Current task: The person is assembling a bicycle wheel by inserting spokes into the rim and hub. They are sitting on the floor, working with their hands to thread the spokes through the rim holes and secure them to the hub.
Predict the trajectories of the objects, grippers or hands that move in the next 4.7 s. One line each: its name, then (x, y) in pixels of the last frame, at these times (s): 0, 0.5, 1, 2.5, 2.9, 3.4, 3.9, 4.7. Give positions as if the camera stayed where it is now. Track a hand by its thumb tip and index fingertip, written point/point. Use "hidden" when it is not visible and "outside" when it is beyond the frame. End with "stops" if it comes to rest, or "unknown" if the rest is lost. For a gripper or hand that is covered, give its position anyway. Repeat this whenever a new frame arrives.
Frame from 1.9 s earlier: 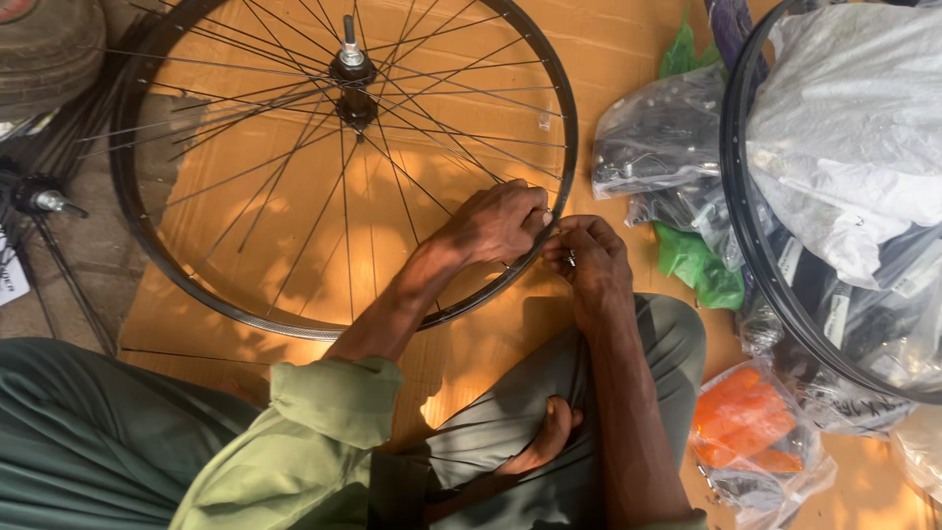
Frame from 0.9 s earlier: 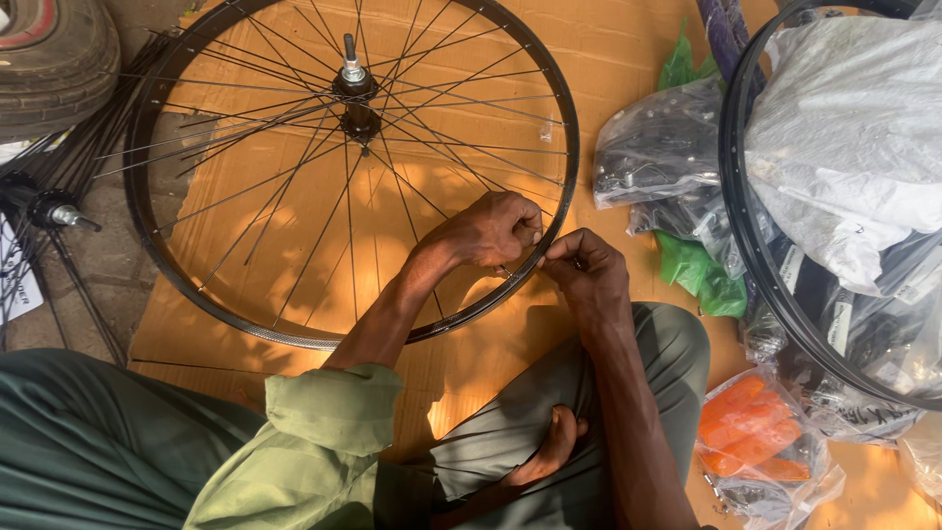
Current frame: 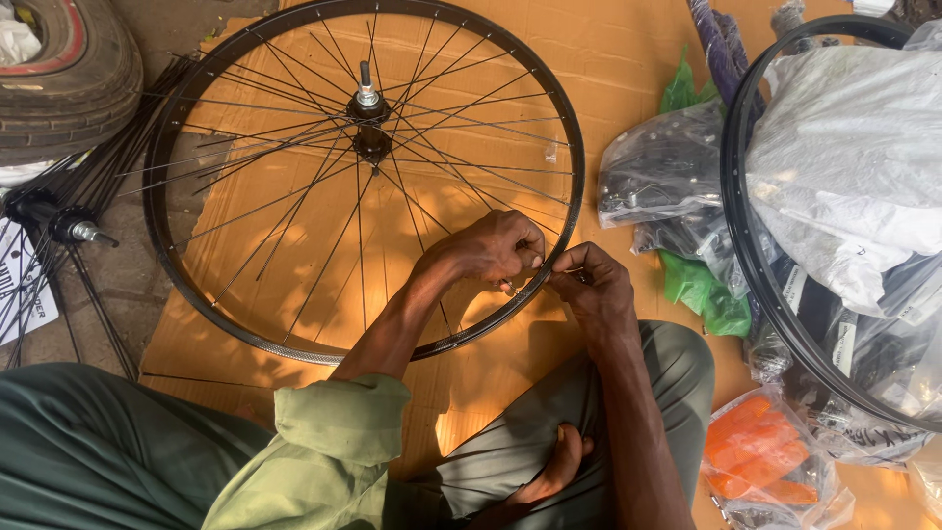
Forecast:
left hand: (531, 263)/(535, 269) (535, 256)/(537, 260) (552, 253)/(554, 218) (536, 247)/(551, 205) (536, 239)/(547, 203) (319, 121)/(325, 103) (295, 119)/(314, 103) (331, 140)/(333, 118)
right hand: (550, 277)/(556, 273) (548, 274)/(550, 272) (544, 277)/(551, 269) (547, 263)/(549, 261) (547, 273)/(548, 267) (558, 266)/(551, 260) (555, 248)/(566, 245) (570, 231)/(576, 225)

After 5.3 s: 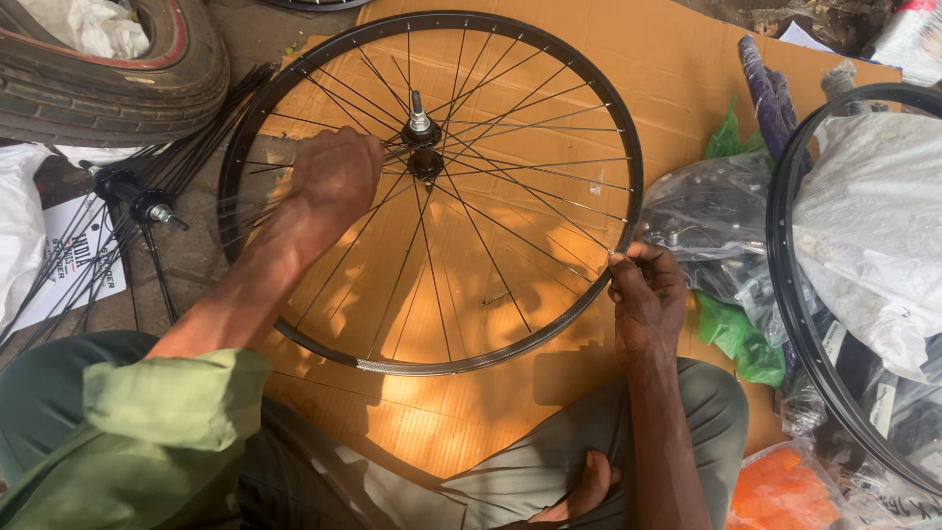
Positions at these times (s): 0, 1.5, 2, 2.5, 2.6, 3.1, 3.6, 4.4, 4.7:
left hand: (352, 165)/(346, 165) (500, 210)/(495, 184) (563, 292)/(559, 274) (577, 287)/(580, 290) (580, 287)/(563, 294) (574, 275)/(587, 271) (574, 274)/(586, 268) stops
right hand: (616, 255)/(628, 252) (616, 259)/(624, 251) (625, 256)/(630, 246) (648, 305)/(648, 287) (643, 301)/(634, 294) (622, 301)/(614, 292) (601, 301)/(608, 291) (588, 304)/(588, 297) (591, 305)/(587, 299)

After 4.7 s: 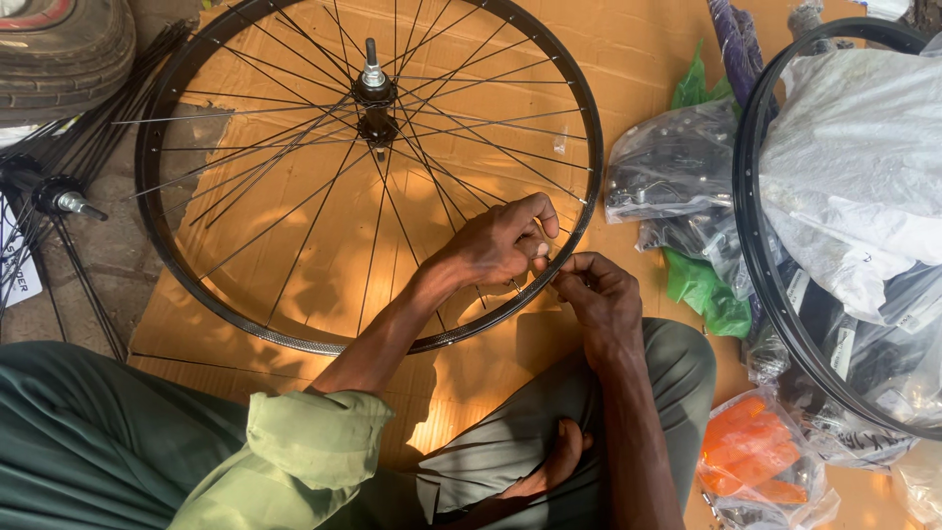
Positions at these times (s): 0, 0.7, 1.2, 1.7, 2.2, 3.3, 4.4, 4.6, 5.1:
left hand: (535, 244)/(546, 232) (537, 248)/(541, 237) (542, 252)/(556, 229) (536, 256)/(548, 225) (540, 248)/(547, 229) (538, 263)/(553, 228) (551, 254)/(544, 251) (551, 244)/(544, 251) (559, 238)/(559, 227)
right hand: (558, 273)/(554, 267) (557, 272)/(557, 264) (553, 273)/(554, 271) (549, 268)/(558, 262) (556, 268)/(558, 265) (594, 276)/(592, 252) (577, 269)/(574, 255) (600, 260)/(594, 248) (573, 257)/(575, 252)

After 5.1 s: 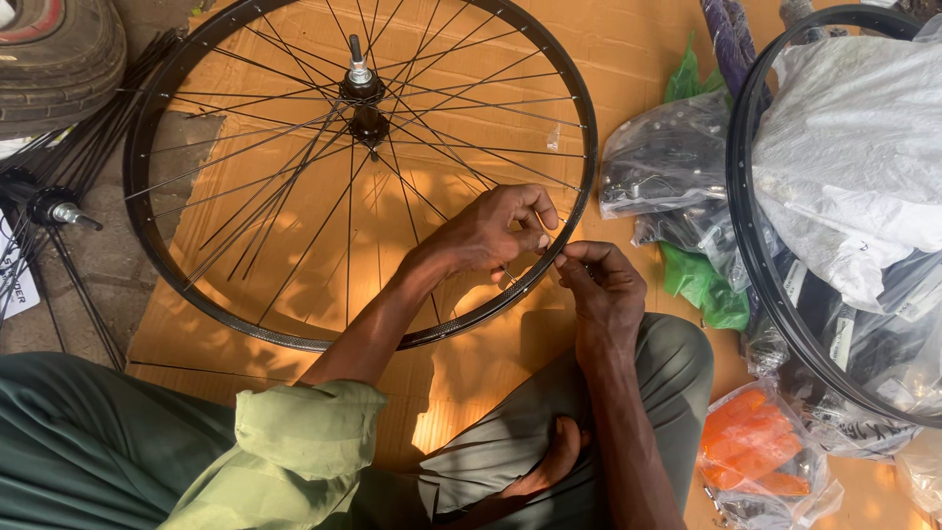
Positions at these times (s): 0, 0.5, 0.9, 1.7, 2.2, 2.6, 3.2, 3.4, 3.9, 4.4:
black spoked bicycle wheel: (362, 144) (364, 145) (362, 139) (363, 144) (363, 146) (362, 148) (362, 140) (375, 135) (379, 169) (374, 147)
left hand: (549, 238)/(549, 227) (542, 249)/(546, 232) (542, 245)/(547, 224) (537, 237)/(546, 213) (541, 239)/(548, 203) (540, 242)/(553, 198) (472, 173)/(476, 133) (355, 96)/(323, 17) (338, 132)/(324, 91) (316, 141)/(322, 147)
right hand: (564, 257)/(566, 251) (551, 266)/(561, 264) (549, 262)/(556, 250) (551, 260)/(553, 255) (543, 263)/(548, 257) (536, 263)/(546, 260) (556, 247)/(551, 241) (541, 245)/(558, 246) (588, 207)/(603, 206) (587, 170)/(594, 167)

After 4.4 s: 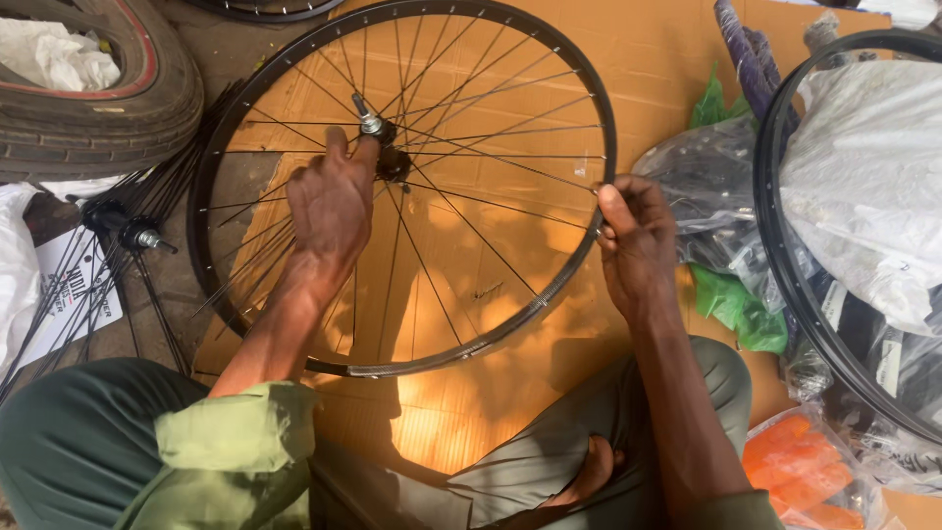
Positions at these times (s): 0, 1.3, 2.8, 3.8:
black spoked bicycle wheel: (400, 177) (379, 162) (381, 161) (373, 169)
left hand: (349, 172)/(354, 177) (380, 135)/(382, 136) (514, 206)/(495, 196) (560, 238)/(563, 234)
right hand: (606, 192)/(613, 189) (588, 215)/(596, 171) (590, 212)/(597, 170) (599, 262)/(597, 249)

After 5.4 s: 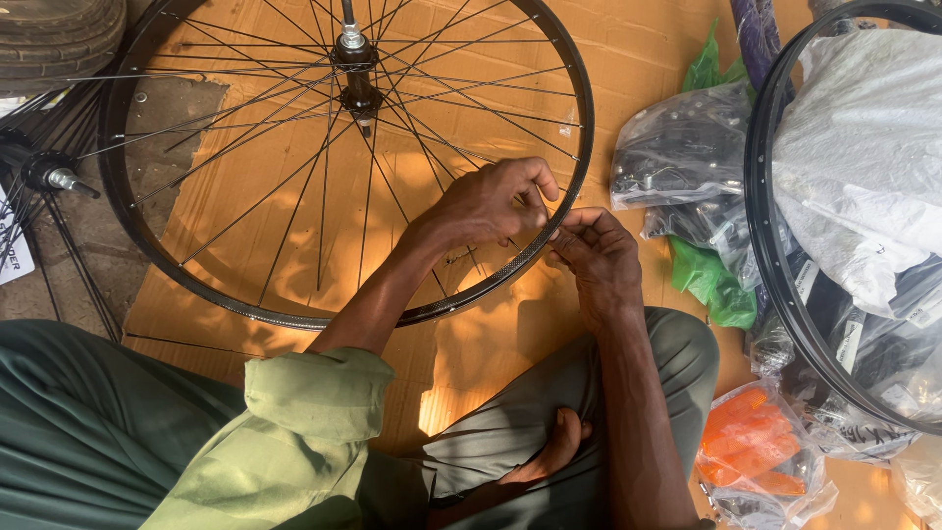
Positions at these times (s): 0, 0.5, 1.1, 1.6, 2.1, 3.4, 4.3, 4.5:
left hand: (540, 219)/(544, 198) (542, 211)/(547, 190) (539, 215)/(549, 173) (562, 190)/(566, 165) (542, 218)/(527, 222) (537, 213)/(547, 199) (529, 215)/(542, 201) (537, 225)/(545, 206)
right hand: (555, 231)/(560, 222) (556, 232)/(557, 225) (585, 232)/(589, 222) (556, 243)/(554, 254) (569, 239)/(569, 225) (568, 239)/(565, 230) (547, 247)/(553, 246) (543, 248)/(548, 245)

